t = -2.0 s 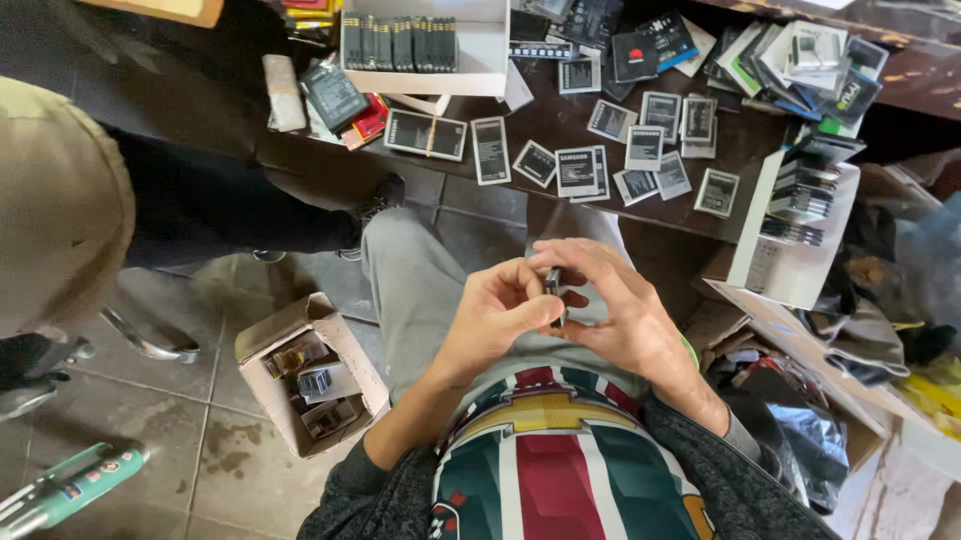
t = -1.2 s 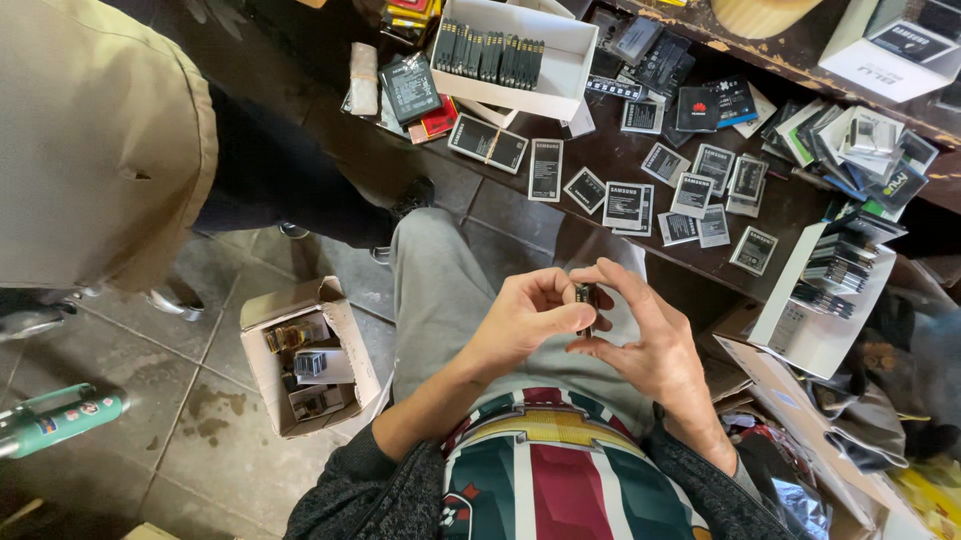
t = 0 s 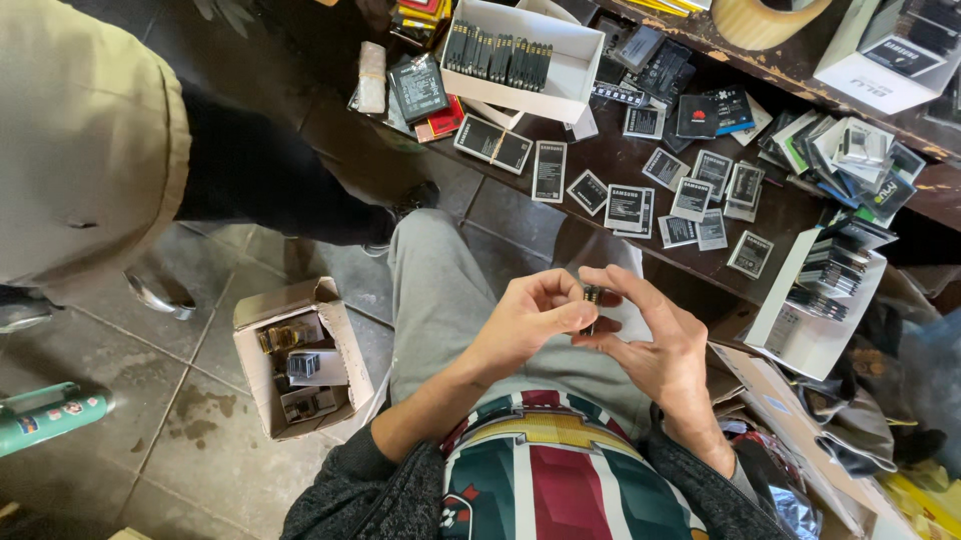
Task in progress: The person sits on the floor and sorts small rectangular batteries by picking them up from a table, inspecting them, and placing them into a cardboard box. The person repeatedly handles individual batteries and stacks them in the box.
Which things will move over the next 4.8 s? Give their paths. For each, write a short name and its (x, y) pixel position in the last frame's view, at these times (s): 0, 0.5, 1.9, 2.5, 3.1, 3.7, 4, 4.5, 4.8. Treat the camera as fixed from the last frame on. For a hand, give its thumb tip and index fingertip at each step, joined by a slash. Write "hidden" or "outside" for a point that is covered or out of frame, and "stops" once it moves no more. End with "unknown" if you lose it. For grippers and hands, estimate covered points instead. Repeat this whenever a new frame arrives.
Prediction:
small stack of black and silver batteries: (590, 307) (586, 309) (607, 287) (665, 257) (678, 251) (664, 271) (657, 291) (648, 312) (638, 318)
left hand: (601, 310)/(590, 311) (605, 312)/(591, 313) (586, 294)/(581, 295) (639, 264)/(634, 268) (657, 262)/(644, 265) (632, 281)/(618, 289) (635, 298)/(624, 301) (627, 314)/(635, 313) (622, 319)/(633, 318)
right hand: (567, 332)/(607, 263) (563, 334)/(600, 265) (624, 316)/(660, 242) (668, 264)/(700, 204) (686, 257)/(717, 201) (694, 288)/(732, 228) (654, 313)/(698, 237) (647, 343)/(667, 275) (640, 351)/(645, 285)

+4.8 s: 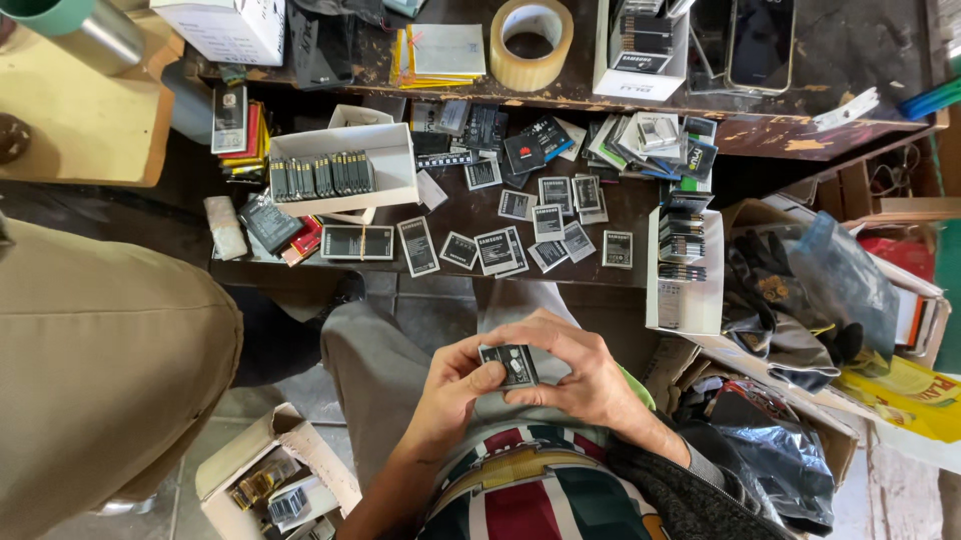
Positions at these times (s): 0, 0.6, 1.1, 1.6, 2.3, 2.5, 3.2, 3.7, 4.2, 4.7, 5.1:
small stack of black and silver batteries: (509, 364) (508, 366) (507, 359) (513, 365) (501, 347) (504, 345) (505, 338) (503, 341) (487, 353) (423, 322) (290, 339)
left hand: (501, 368)/(518, 358) (502, 367)/(493, 380) (511, 374)/(509, 362) (509, 376)/(500, 380) (499, 343)/(481, 363) (498, 339)/(487, 359) (480, 331)/(474, 356) (477, 331)/(478, 350) (483, 340)/(469, 362) (430, 332)/(427, 327) (280, 353)/(285, 345)
right hand: (507, 402)/(494, 338) (512, 397)/(506, 338) (518, 374)/(516, 326) (515, 379)/(506, 325) (500, 373)/(500, 315) (508, 369)/(513, 313) (515, 377)/(517, 308) (508, 376)/(512, 307) (484, 376)/(476, 325) (418, 335)/(395, 290) (239, 294)/(227, 224)

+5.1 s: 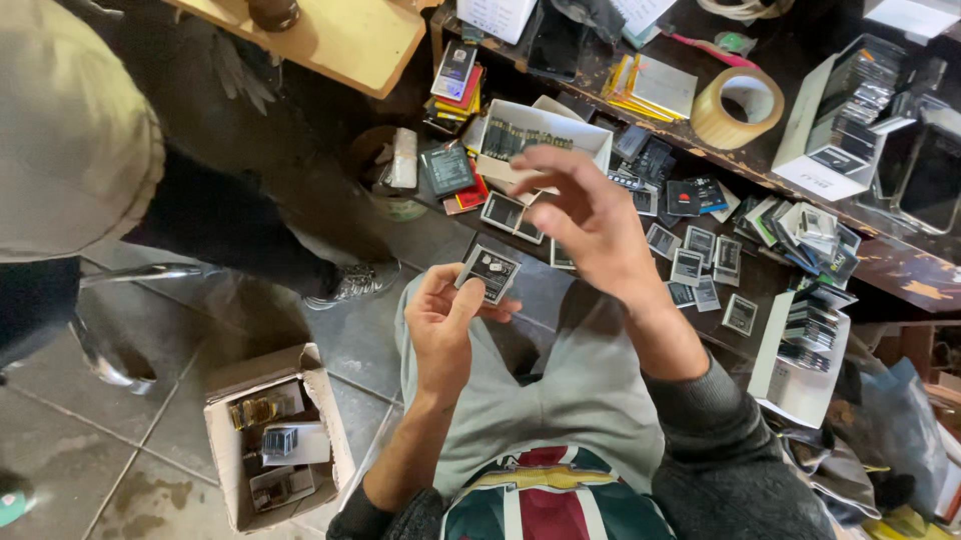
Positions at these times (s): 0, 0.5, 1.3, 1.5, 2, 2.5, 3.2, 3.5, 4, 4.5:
small stack of black and silver batteries: (488, 274) (428, 273) (570, 314) (573, 320) (589, 319) (577, 317) (620, 316) (617, 319) (592, 289) (631, 385)
single tan rubber band: hidden hidden (658, 243) (653, 238) (662, 238) (683, 234) (678, 326) (672, 325) (636, 349) (627, 383)
left hand: (478, 283)/(477, 278) (415, 281)/(419, 278) (561, 315)/(559, 316) (564, 322)/(562, 322) (579, 319)/(577, 317) (565, 320)/(566, 318) (613, 311)/(616, 309) (608, 318)/(614, 310) (580, 294)/(584, 289) (626, 371)/(630, 376)
right hand: (530, 213)/(528, 152) (594, 74)/(507, 53) (659, 233)/(652, 219) (659, 233)/(657, 210) (665, 235)/(666, 216) (697, 228)/(691, 209) (696, 327)/(695, 288) (642, 347)/(713, 262) (608, 413)/(699, 314) (632, 360)/(610, 294)

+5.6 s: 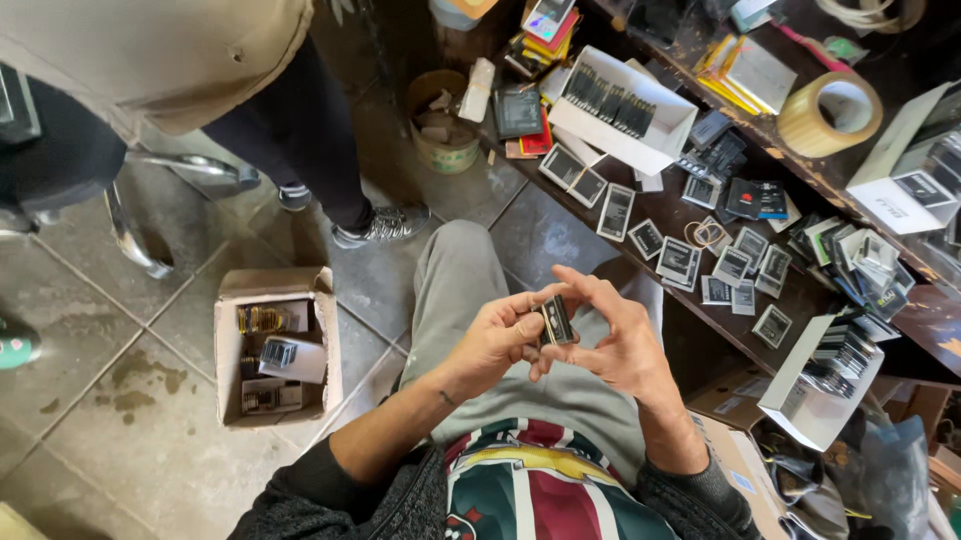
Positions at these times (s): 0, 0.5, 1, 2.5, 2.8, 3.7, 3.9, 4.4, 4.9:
small stack of black and silver batteries: (554, 321) (431, 356) (327, 394) (464, 325) (336, 349) hidden hidden hidden hidden
single tan rubber band: (551, 321) (432, 357) hidden (466, 325) hidden hidden hidden hidden hidden
left hand: (546, 314)/(563, 304) (426, 363)/(430, 365) (338, 381)/(332, 378) (459, 325)/(453, 320) (336, 348)/(332, 358) (304, 379)/(304, 380) (315, 386)/(318, 384) (286, 378)/(296, 383) (412, 265)/(414, 264)
right hand: (543, 356)/(561, 266) (446, 382)/(435, 315) (413, 404)/(396, 369) (608, 330)/(606, 314) (627, 316)/(627, 310) (634, 311)/(632, 304) (629, 313)/(628, 303) (596, 321)/(597, 308) (603, 318)/(597, 300)

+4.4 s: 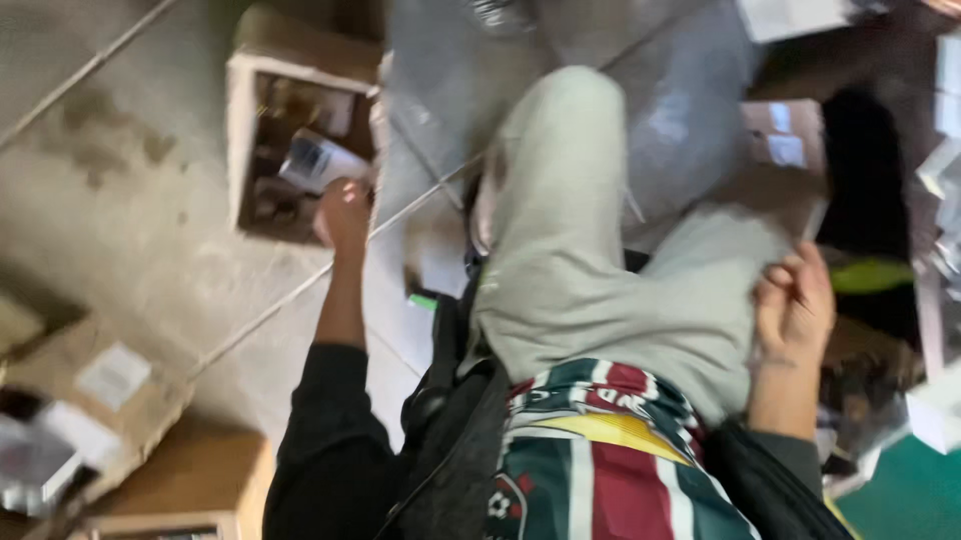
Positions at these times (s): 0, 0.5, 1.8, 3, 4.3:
black and silver Samsung battery: outside outside outside outside (951, 339)
left hand: (352, 186)/(360, 194) (734, 144)/(747, 147) outside outside outside
right hand: (807, 266)/(807, 247) (819, 266)/(814, 238) (849, 306)/(843, 294) (853, 315)/(840, 287) outside

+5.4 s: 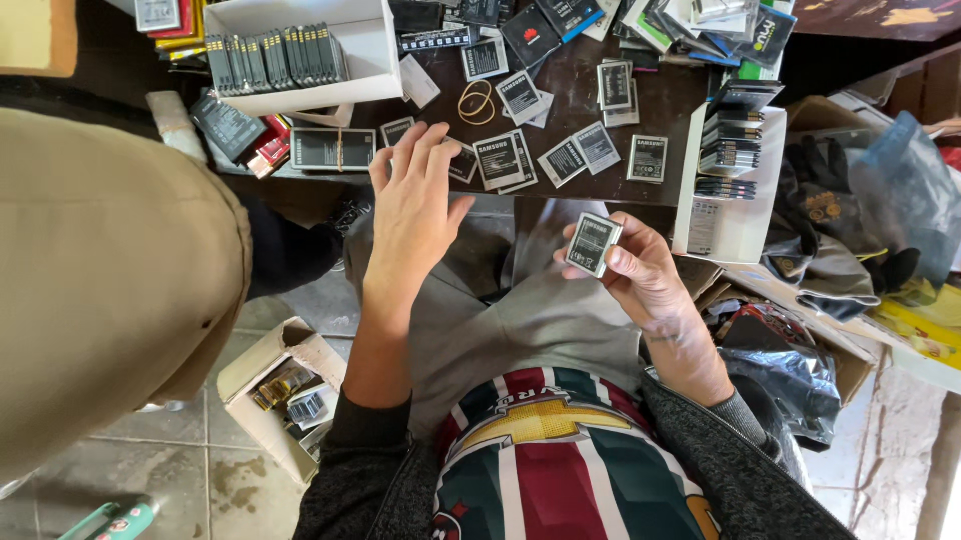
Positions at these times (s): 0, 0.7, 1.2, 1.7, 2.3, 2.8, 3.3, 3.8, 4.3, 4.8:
black and silver Samsung battery: (593, 245) (553, 245) (504, 266) (492, 268) (503, 270) (506, 267) (509, 282) (539, 291) (515, 287) (513, 269)
black and silver Samsung battery: (592, 243) (552, 244) (499, 269) (484, 272) (497, 274) (504, 270) (507, 288) (538, 299) (514, 292) (508, 274)
left hand: (465, 199)/(455, 152) (571, 278)/(556, 213) (514, 262)/(515, 237) (494, 256)/(502, 248) (505, 262)/(505, 257) (481, 240)/(507, 233) (520, 269)/(516, 253) (521, 279)/(544, 272) (503, 253)/(523, 241) (503, 259)/(510, 235)
right hand: (610, 253)/(595, 236) (547, 287)/(580, 206) (497, 300)/(499, 233) (487, 295)/(483, 224) (499, 307)/(503, 225) (515, 302)/(520, 242) (514, 322)/(515, 264) (539, 347)/(543, 264) (497, 328)/(496, 254) (516, 320)/(519, 227)

